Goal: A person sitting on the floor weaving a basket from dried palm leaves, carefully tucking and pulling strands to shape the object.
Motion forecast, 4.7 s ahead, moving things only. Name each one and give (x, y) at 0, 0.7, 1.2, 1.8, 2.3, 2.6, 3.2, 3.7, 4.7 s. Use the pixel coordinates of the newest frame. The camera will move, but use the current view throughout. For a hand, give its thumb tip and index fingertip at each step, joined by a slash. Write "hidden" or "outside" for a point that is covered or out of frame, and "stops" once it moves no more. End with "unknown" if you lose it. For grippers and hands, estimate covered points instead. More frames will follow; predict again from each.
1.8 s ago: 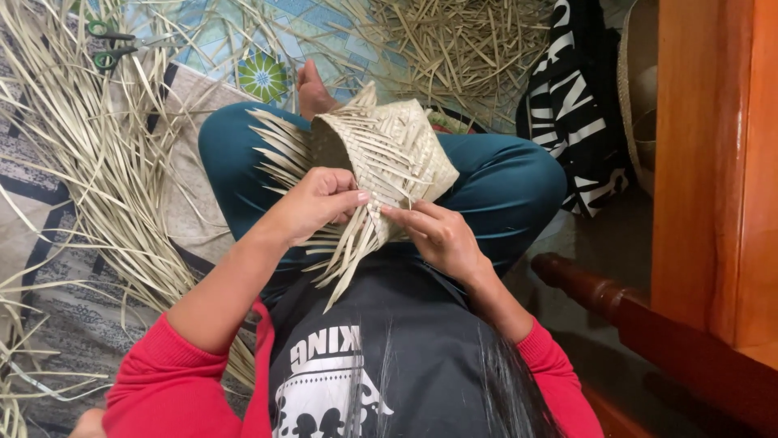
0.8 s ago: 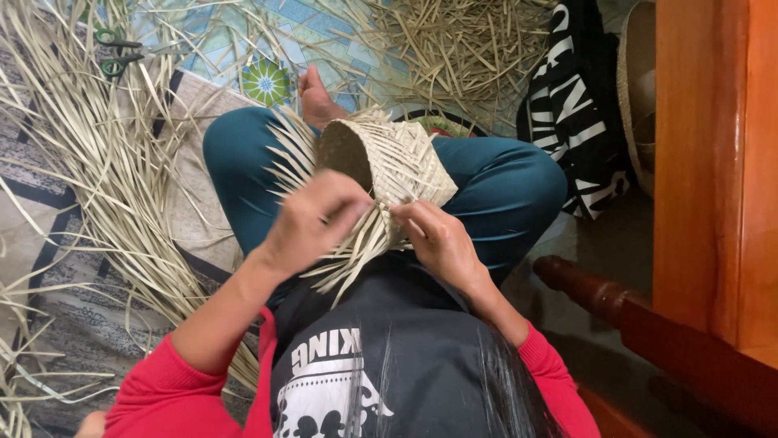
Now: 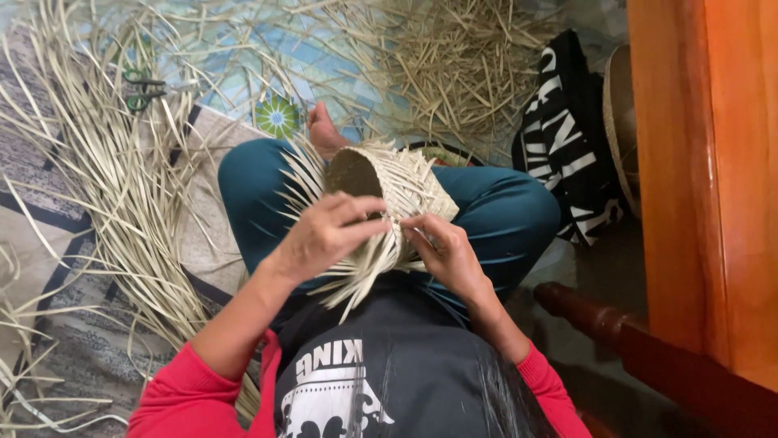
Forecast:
woven palm-leaf basket: (387, 195) (374, 185) (370, 189) (371, 191) (375, 193) (374, 194) (374, 193) (378, 194) (371, 182)
small white-handled weaving tool: hidden hidden hidden hidden hidden hidden hidden (388, 251) (420, 229)
left hand: (378, 224)/(385, 224) (365, 235)/(370, 234) (366, 220)/(368, 222) (356, 184)/(361, 216) (365, 235)/(357, 240) (376, 229)/(365, 229) (367, 231)/(356, 235) (367, 230)/(357, 236) (350, 217)/(338, 221)
right hand: (407, 233)/(402, 225) (397, 220)/(391, 213) (392, 222)/(388, 214) (389, 231)/(381, 223) (401, 242)/(384, 238) (405, 241)/(385, 228) (398, 255)/(375, 226) (403, 264)/(386, 234) (407, 255)/(389, 234)

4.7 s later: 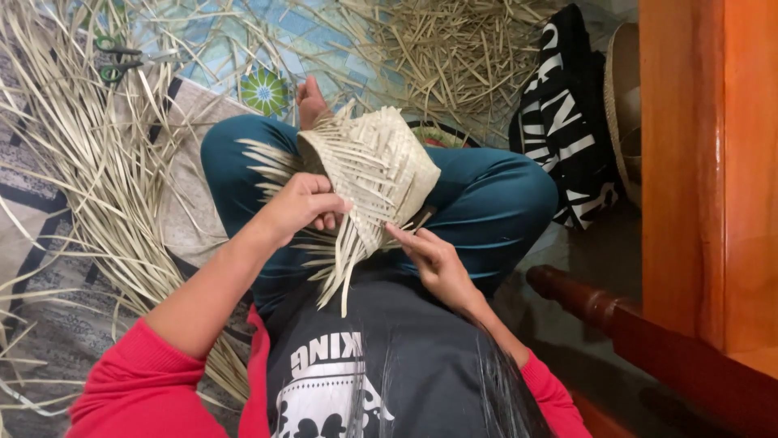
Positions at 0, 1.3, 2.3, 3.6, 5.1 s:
woven palm-leaf basket: (368, 170) (324, 163) (329, 188) (337, 174) (276, 141)
small white-handled weaving tool: (418, 220) (338, 200) (351, 245) (381, 227) (300, 198)
left hand: (346, 207)/(333, 210) (287, 196)/(289, 182) (302, 243)/(293, 210) (347, 221)/(331, 201) (262, 162)/(256, 156)
right hand: (405, 247)/(386, 225) (320, 213)/(325, 208) (327, 257)/(326, 253) (365, 232)/(374, 234) (287, 197)/(295, 204)

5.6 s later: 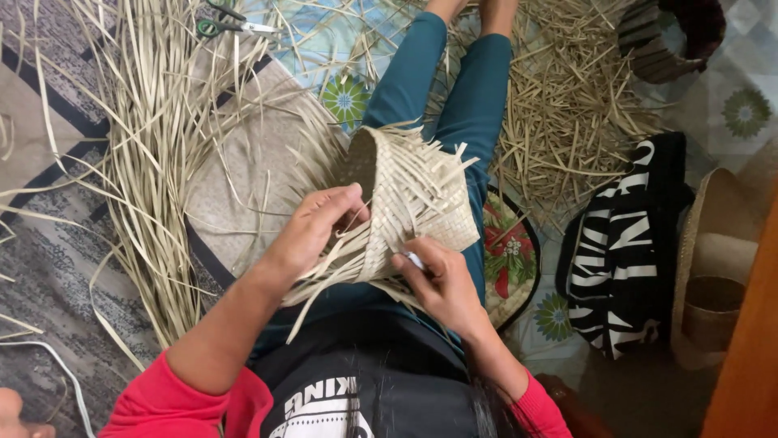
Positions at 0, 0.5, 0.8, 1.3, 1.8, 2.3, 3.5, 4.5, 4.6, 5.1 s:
woven palm-leaf basket: (407, 198) (404, 207) (409, 209) (412, 204) (410, 198) (411, 197) (418, 186) (427, 182) (428, 182) (429, 176)
small white-handled weaving tool: (413, 259) (462, 273) (477, 275) (475, 280) (461, 279) (434, 275) (431, 255) hidden hidden hidden
left hand: (356, 185)/(367, 218) (409, 250)/(416, 247) (439, 239)/(438, 258) (410, 245)/(404, 256) (364, 213)/(370, 211) (360, 226)/(373, 212) (373, 194)/(372, 187) (411, 217)/(408, 204) (418, 219)/(412, 207) (415, 211)/(404, 194)
right hand: (394, 255)/(405, 266) (439, 277)/(441, 284) (456, 283)/(453, 286) (444, 287)/(448, 289) (435, 279)/(438, 286) (409, 276)/(411, 281) (417, 263)/(433, 223) (441, 262)/(411, 218) (441, 265)/(414, 220) (435, 244)/(417, 219)

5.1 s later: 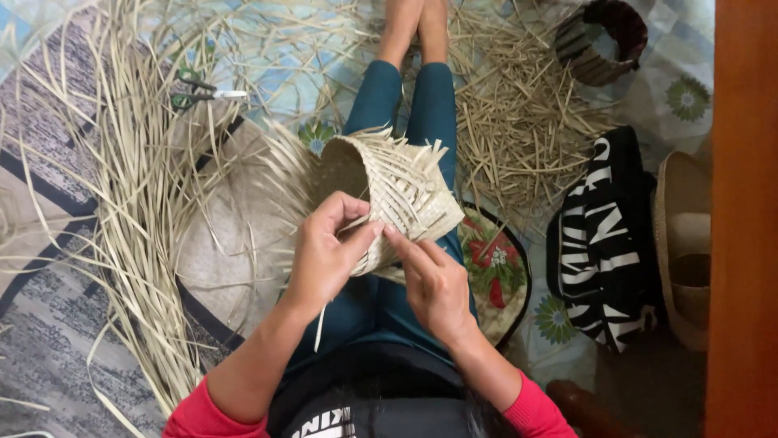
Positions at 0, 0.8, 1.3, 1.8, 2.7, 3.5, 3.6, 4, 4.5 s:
small white-handled weaving tool: hidden hidden hidden hidden hidden (405, 259) (406, 255) (405, 249) (412, 242)
left hand: (382, 227)/(371, 215) (376, 229)/(369, 219) (378, 241)/(371, 212) (380, 248)/(375, 220) (366, 234)/(371, 240) (376, 241)/(372, 243) (373, 233)/(369, 236) (361, 219)/(361, 224) (355, 210)/(354, 215)
right hand: (404, 254)/(383, 232) (401, 254)/(382, 231) (400, 269)/(380, 232) (410, 269)/(382, 237) (400, 263)/(389, 250) (391, 269)/(392, 244) (408, 264)/(412, 231) (428, 257)/(424, 238) (444, 242)/(438, 226)

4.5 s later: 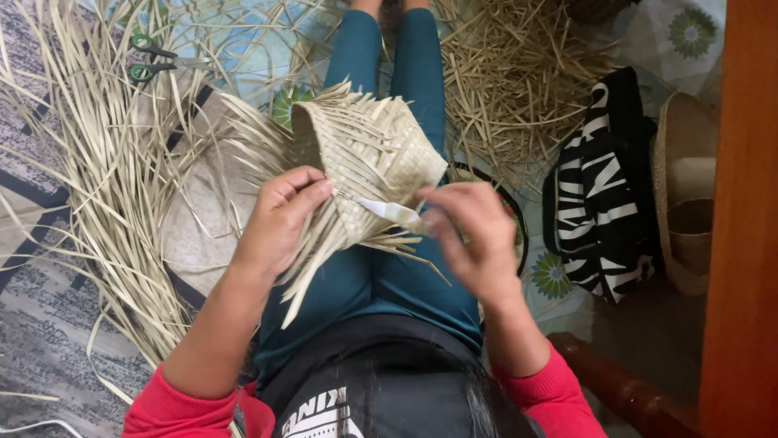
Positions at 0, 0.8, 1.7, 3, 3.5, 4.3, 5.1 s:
woven palm-leaf basket: (366, 164) (376, 170) (383, 174) (377, 178) (378, 179) (373, 176) (379, 171)
small white-handled weaving tool: (394, 213) (399, 228) (403, 240) (402, 229) (400, 233) (392, 229) hidden
left hand: (333, 181)/(333, 187) (370, 252)/(376, 241) (378, 247)/(381, 235) (345, 250)/(358, 250) (350, 227)/(351, 225) (333, 185)/(345, 212) (350, 220)/(346, 218)
right hand: (429, 211)/(421, 193) (390, 232)/(383, 207) (398, 256)/(402, 239) (400, 237)/(391, 219) (399, 238)/(388, 227) (393, 234)/(381, 220) (388, 237)/(377, 221)

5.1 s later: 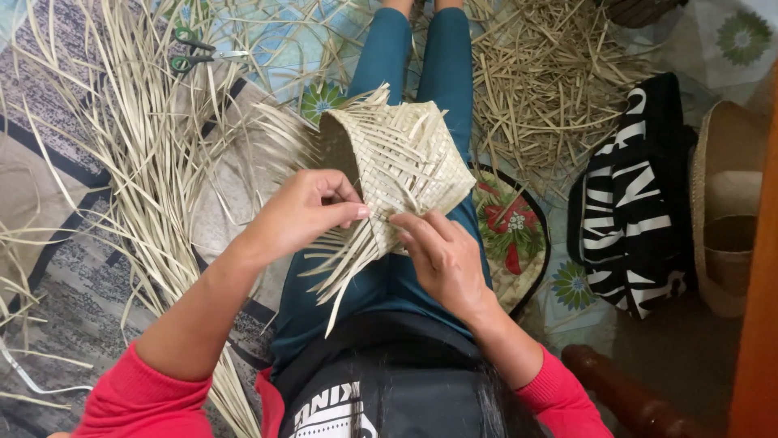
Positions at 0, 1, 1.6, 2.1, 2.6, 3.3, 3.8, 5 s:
woven palm-leaf basket: (394, 167) (370, 156) (391, 179) stops
small white-handled weaving tool: hidden hidden (397, 251) (367, 262) (375, 279) (418, 254) (417, 246) (448, 233)
left hand: (362, 215)/(358, 213) (318, 162)/(324, 155) (367, 189)/(371, 191) (358, 194)/(341, 199) (356, 195)/(340, 201) (338, 215)/(345, 213) (361, 221)/(369, 222) (276, 160)/(290, 157)
right hand: (400, 234)/(390, 217) (428, 244)/(395, 221) (390, 221)/(376, 207) (380, 232)/(376, 226) (386, 253)/(385, 244) (414, 244)/(403, 238) (390, 250)/(393, 244) (412, 237)/(418, 235)

